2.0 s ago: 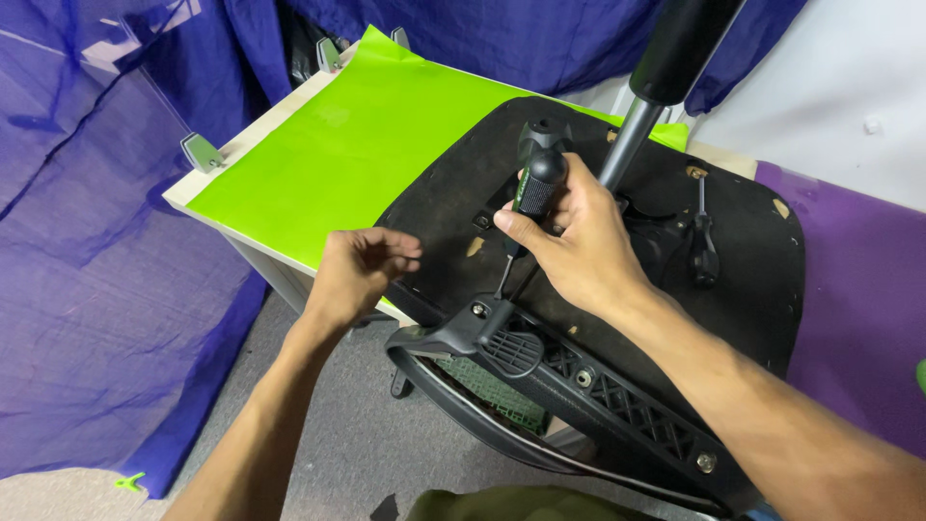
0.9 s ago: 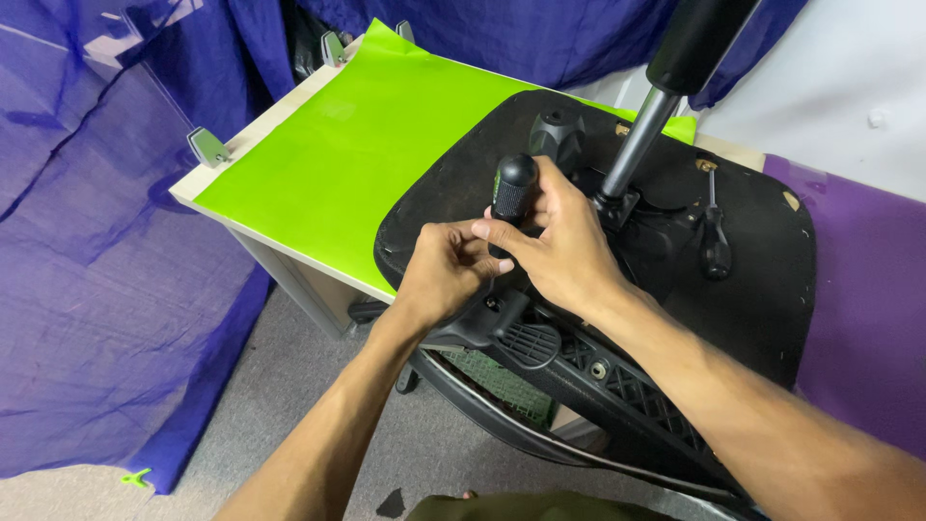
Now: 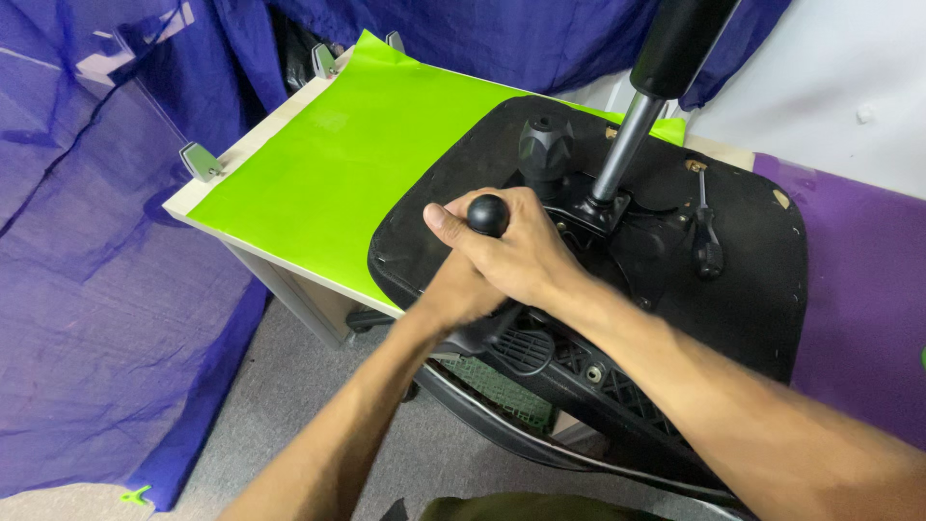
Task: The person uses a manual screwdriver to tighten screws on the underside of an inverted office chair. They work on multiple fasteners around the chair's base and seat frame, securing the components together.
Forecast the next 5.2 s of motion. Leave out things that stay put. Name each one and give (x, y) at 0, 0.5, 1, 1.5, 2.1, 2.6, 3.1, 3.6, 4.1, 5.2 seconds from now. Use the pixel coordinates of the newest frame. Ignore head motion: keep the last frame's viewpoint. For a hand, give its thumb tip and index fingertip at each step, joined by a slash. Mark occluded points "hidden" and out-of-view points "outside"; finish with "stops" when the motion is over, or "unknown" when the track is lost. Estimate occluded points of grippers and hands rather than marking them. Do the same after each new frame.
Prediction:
black screwdriver with green markings: (488, 239) (486, 224) (497, 220) (500, 223) (491, 222) (503, 223) (495, 222) (495, 215) (501, 214) (496, 227)
left hand: (532, 267)/(531, 238) (516, 246)/(494, 210) (529, 262)/(529, 256) (530, 262)/(525, 244) (528, 254)/(523, 249) (529, 259)/(526, 268) (523, 248)/(497, 238) (525, 250)/(524, 270) (530, 246)/(540, 248) (523, 251)/(524, 246)
right hand: (427, 216)/(440, 220) (429, 226)/(465, 215) (445, 208)/(474, 229) (453, 194)/(475, 224) (474, 239)/(464, 202) (457, 190)/(471, 240) (446, 204)/(471, 219) (453, 199)/(456, 229) (447, 185)/(465, 225) (437, 219)/(467, 228)

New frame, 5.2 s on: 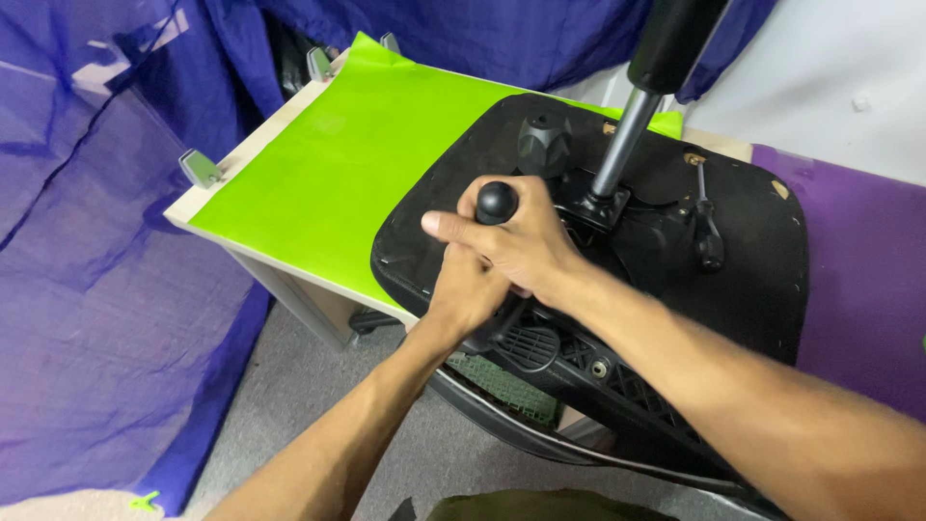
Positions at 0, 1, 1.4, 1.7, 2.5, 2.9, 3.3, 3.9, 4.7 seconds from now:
black screwdriver with green markings: (493, 230) (493, 212) (504, 215) (506, 221) (506, 226) (509, 223) (502, 223) (502, 227) (518, 212)
left hand: (521, 253)/(522, 247) (518, 235)/(515, 225) (522, 234)/(504, 209) (532, 269)/(537, 272) (523, 260)/(540, 261) (538, 251)/(545, 230) (531, 256)/(535, 259) (530, 265)/(528, 277) (544, 249)/(540, 232)
right hand: (434, 224)/(464, 232) (447, 208)/(474, 213) (446, 209)/(483, 201) (460, 199)/(494, 235) (453, 215)/(490, 223) (445, 200)/(493, 230) (451, 199)/(478, 226) (441, 236)/(494, 236) (470, 187)/(493, 206)

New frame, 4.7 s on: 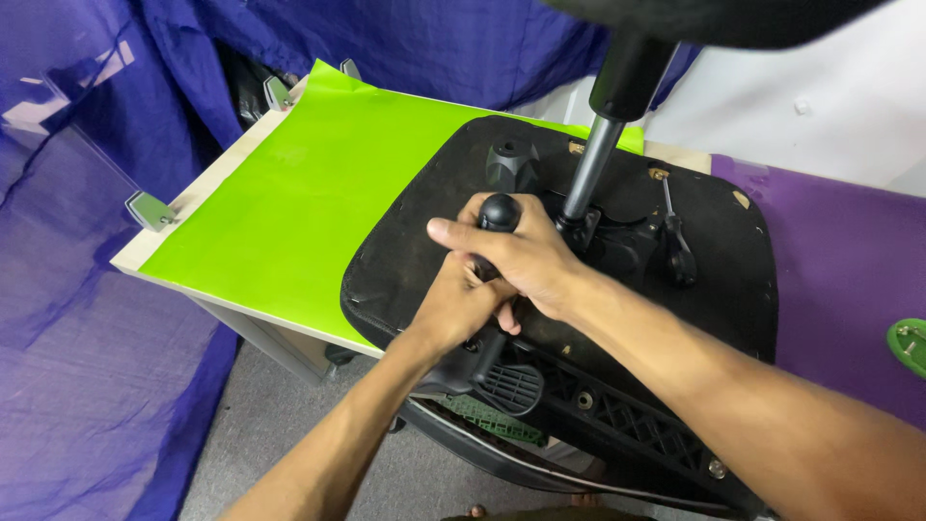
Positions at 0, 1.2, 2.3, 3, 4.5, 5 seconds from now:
left hand: (520, 279)/(515, 262) (519, 298)/(526, 299) (512, 289)/(523, 285) (516, 262)/(502, 233) (531, 276)/(531, 264) (529, 286)/(525, 273)
right hand: (442, 227)/(466, 243) (441, 254)/(490, 258) (442, 255)/(479, 263) (435, 236)/(465, 222) (515, 205)/(564, 126) (646, 121)/(504, 7)

